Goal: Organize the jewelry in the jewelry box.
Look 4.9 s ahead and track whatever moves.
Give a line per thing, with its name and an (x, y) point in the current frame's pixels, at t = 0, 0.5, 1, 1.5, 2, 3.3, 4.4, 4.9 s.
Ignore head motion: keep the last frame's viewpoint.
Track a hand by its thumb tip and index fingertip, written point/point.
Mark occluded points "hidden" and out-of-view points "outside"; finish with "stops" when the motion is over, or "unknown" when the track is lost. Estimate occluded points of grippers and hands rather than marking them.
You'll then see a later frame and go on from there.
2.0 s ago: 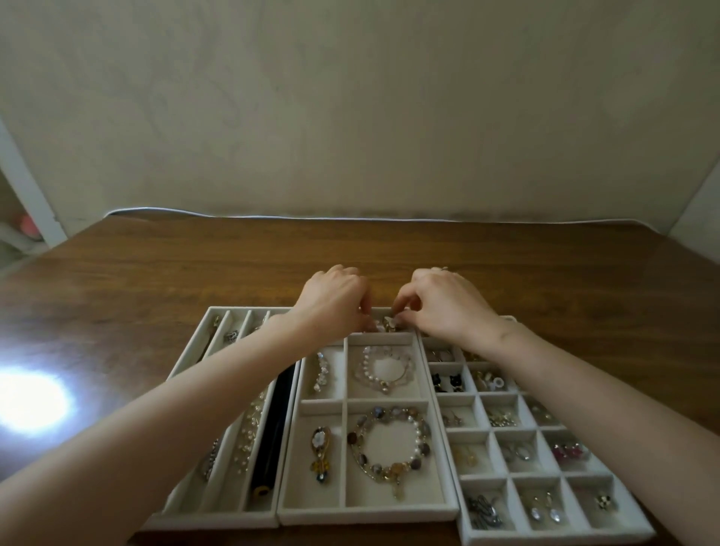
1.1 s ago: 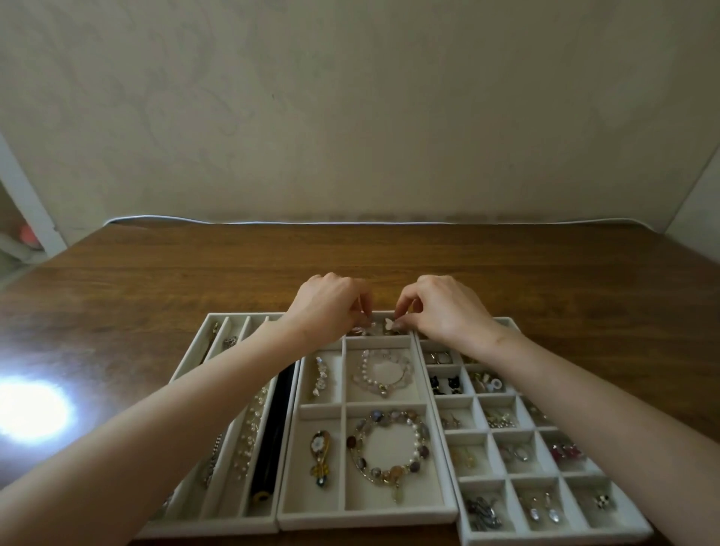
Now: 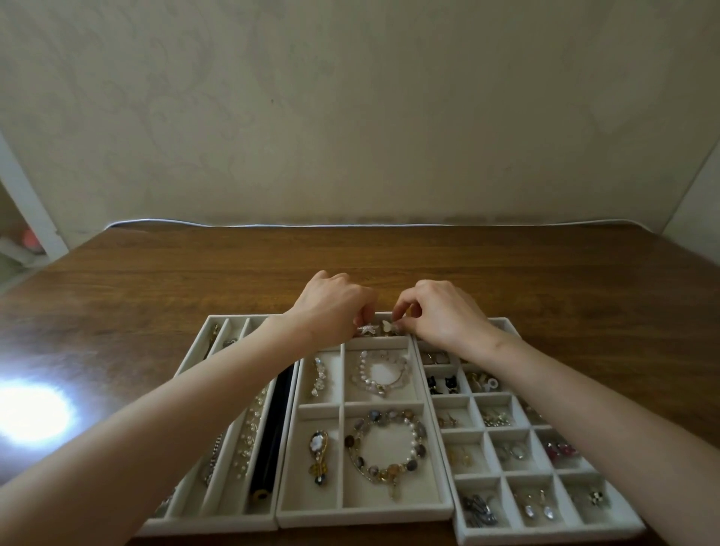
silver necklace with star and pink charms: (179, 457) (179, 457) (179, 457) (179, 457) (179, 457) (179, 457) (154, 445) (171, 416)
white jewelry tray with small square grid: (513, 431) (513, 431) (513, 431) (505, 422) (499, 409) (406, 406) stops
left hand: (360, 311)/(377, 310) (269, 285)/(272, 281) (172, 364)/(172, 354) (184, 361)/(187, 364) (183, 362)/(186, 361) (165, 387)/(160, 388) (146, 435)/(142, 419) (154, 434)/(151, 421)
right hand: (390, 319)/(388, 314) (416, 320)/(411, 318) (524, 367)/(517, 349) (530, 366)/(524, 357) (523, 358)/(519, 351) (417, 368)/(409, 361) (133, 444)/(162, 428) (192, 429)/(175, 403)

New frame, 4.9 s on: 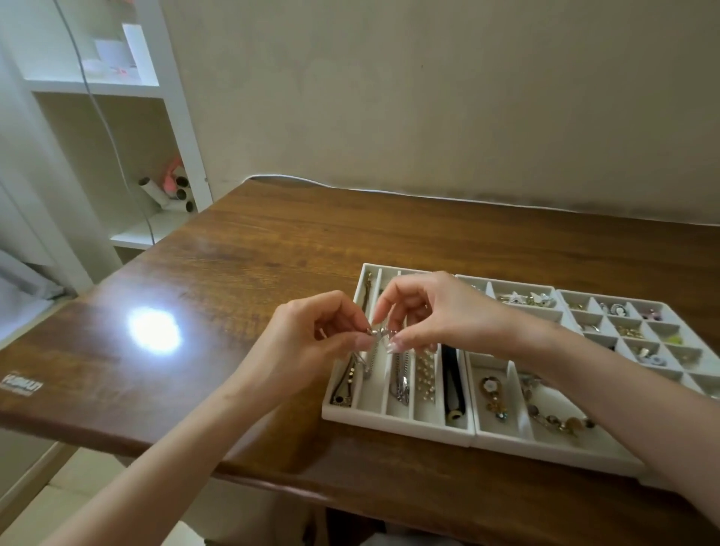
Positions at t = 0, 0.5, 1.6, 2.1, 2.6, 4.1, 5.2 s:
silver necklace with star and pink charms: (377, 335) (386, 374) (379, 368) (380, 361) (382, 363) (381, 375) (380, 367)
left hand: (377, 345)/(371, 335) (382, 399)/(372, 403) (342, 397)/(378, 412) (343, 409)/(378, 415) (345, 407)/(372, 418) (338, 391)/(372, 409) (318, 332)/(355, 347)
right hand: (391, 350)/(376, 325) (407, 335)/(380, 351) (411, 309)/(374, 322) (409, 270)/(379, 290) (405, 265)/(378, 282) (417, 304)/(392, 328) (421, 348)/(396, 380)

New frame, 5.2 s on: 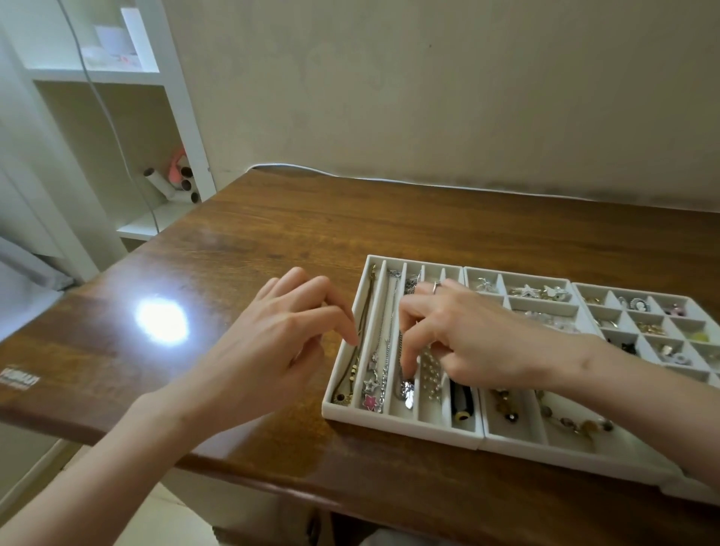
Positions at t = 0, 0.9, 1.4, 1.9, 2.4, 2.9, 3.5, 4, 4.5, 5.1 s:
silver chain necklace with pendant: (406, 377) (467, 274) stops
white jewelry tray with long slots: (407, 348) (407, 348) (418, 349) (411, 347) (415, 345) (440, 285) (446, 274) (446, 273) (447, 272) (447, 261)
white six-compartment jewelry tray: (543, 392) (543, 392) (543, 392) (556, 371) (557, 369) (554, 301) (550, 288) (550, 288) (550, 288) (556, 276)
white jewelry tray with small square grid: (664, 355) (664, 355) (664, 355) (715, 398) (712, 393) (681, 321) (670, 307) (661, 306) (661, 306) (658, 292)
left hand: (317, 327)/(357, 343) (360, 327)/(363, 302) (400, 430)/(363, 332) (383, 431)/(352, 334) (384, 426)/(347, 359) (423, 342)/(384, 287) (423, 302)/(390, 263) (417, 299)/(393, 265) (422, 309)/(393, 266) (429, 309)/(395, 255)
right hand: (426, 344)/(399, 377) (532, 323)/(505, 336) outside outside outside (711, 396)/outside outside outside/(713, 325) outside (701, 357)/outside

